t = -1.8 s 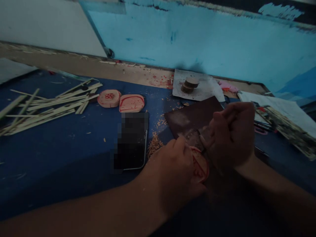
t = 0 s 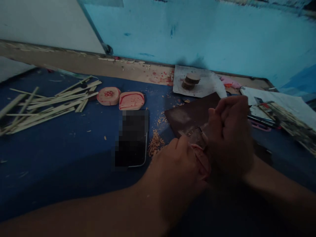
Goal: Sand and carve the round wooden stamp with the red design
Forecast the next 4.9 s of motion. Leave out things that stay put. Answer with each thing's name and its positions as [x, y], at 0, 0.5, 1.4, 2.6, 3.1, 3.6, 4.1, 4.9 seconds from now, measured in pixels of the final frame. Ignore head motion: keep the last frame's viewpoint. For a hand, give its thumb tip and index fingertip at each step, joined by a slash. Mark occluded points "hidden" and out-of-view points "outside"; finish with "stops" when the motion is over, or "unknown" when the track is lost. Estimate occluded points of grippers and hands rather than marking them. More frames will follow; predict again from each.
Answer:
round wooden stamp with red design: [201, 163] [200, 162] [201, 164] [200, 162] [199, 159] [197, 156] [200, 161] [200, 155]
wooden-handled carving tool: [207, 142] [207, 133] [206, 135] hidden [214, 138] [208, 145] [203, 151] [212, 140]
left hand: [205, 184]/[193, 164] [205, 185]/[191, 161] [204, 186]/[191, 160] [201, 175]/[197, 150] [201, 178]/[198, 143] [204, 179]/[193, 149] [204, 181]/[193, 152] [200, 176]/[193, 147]
right hand: [212, 113]/[218, 112] [202, 114]/[207, 113] [205, 118]/[205, 116] [203, 126]/[202, 114] [207, 117]/[201, 109] [206, 128]/[206, 113] [195, 124]/[190, 117] [211, 117]/[206, 107]

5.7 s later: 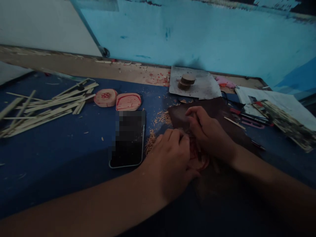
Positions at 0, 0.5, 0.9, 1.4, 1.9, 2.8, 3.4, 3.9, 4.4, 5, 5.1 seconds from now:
round wooden stamp with red design: [197, 157] [197, 156] [195, 157] [193, 163] [195, 165] [195, 163] [196, 164] [196, 164] [197, 162] stops
wooden-handled carving tool: [198, 146] [198, 150] [216, 128] [221, 135] [212, 130] [212, 140] [205, 132] [214, 133] [210, 141] stops
left hand: [198, 174]/[189, 148] [197, 174]/[190, 147] [200, 180]/[194, 138] [204, 192]/[192, 146] [198, 187]/[191, 154] [203, 183]/[193, 159] [203, 184]/[192, 158] [201, 183]/[193, 157] [203, 179]/[195, 160] [204, 181]/[193, 159] [203, 182]/[192, 159]
right hand: [189, 119]/[186, 115] [189, 122]/[183, 120] [208, 119]/[212, 109] [210, 123]/[224, 123] [204, 119]/[214, 117] [210, 124]/[222, 127] [198, 116]/[206, 115] [210, 117]/[220, 117] [212, 121]/[223, 126] [213, 123]/[219, 133] [212, 124]/[219, 134]

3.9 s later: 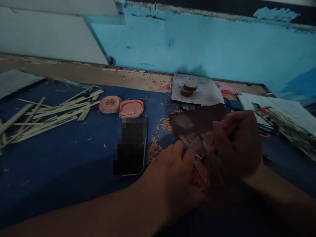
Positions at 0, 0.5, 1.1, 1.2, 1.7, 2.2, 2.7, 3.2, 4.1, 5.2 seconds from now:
round wooden stamp with red design: [199, 174] [201, 172] [201, 172] [201, 172] [201, 173] [201, 175] [200, 172] [199, 172] [199, 165] hidden
wooden-handled carving tool: [217, 142] [214, 152] [213, 154] [213, 154] [211, 146] [210, 140] [216, 142] [215, 135] [213, 133] [243, 133]
left hand: [205, 196]/[196, 166] [207, 192]/[198, 170] [208, 194]/[196, 169] [207, 195]/[195, 168] [209, 198]/[192, 163] [206, 201]/[192, 164] [201, 192]/[197, 151] [206, 200]/[195, 156] [202, 184]/[206, 147] [189, 151]/[212, 136]
right hand: [213, 126]/[224, 126] [216, 130]/[227, 136] [216, 132]/[223, 143] [216, 134]/[223, 144] [212, 124]/[221, 125] [203, 124]/[212, 124] [213, 116]/[214, 114] [208, 124]/[209, 109] [205, 129]/[205, 109] [240, 118]/[250, 106]

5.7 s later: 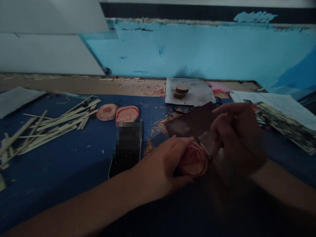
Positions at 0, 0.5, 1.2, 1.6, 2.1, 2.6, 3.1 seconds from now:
wooden-handled carving tool: [217, 142] [202, 138] [190, 141] [190, 150] [195, 143] [192, 146] [191, 149]
left hand: [192, 181]/[196, 142] [194, 180]/[196, 146] [193, 177]/[186, 129] [193, 179]/[180, 125] [193, 178]/[185, 130] [194, 179]/[184, 140] [195, 182]/[188, 146]
right hand: [216, 121]/[214, 113] [192, 134]/[190, 119] [185, 128]/[184, 121] [181, 130]/[180, 126] [189, 124]/[187, 118] [188, 130]/[184, 118] [184, 132]/[179, 123]

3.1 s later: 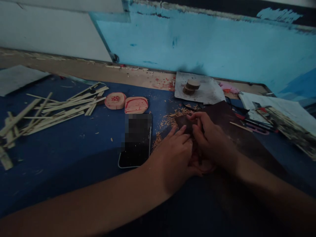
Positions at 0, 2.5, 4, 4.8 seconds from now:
wooden-handled carving tool: [199, 145] [221, 172] [226, 171] [223, 172]
left hand: [203, 177]/[196, 142] [200, 184]/[204, 154] [198, 184]/[203, 149] [199, 185]/[203, 151]
right hand: [194, 127]/[190, 119] [242, 177]/[217, 173] [247, 183]/[210, 181] [245, 184]/[218, 173]

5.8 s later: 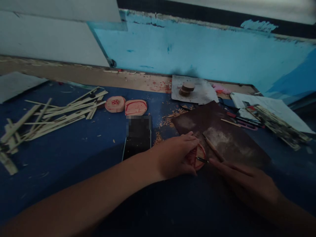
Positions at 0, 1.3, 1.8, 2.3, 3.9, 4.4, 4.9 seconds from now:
left hand: [197, 175]/[200, 140] [195, 142]/[196, 143] [195, 177]/[196, 147] [196, 178]/[195, 148] [196, 178]/[195, 152] stops

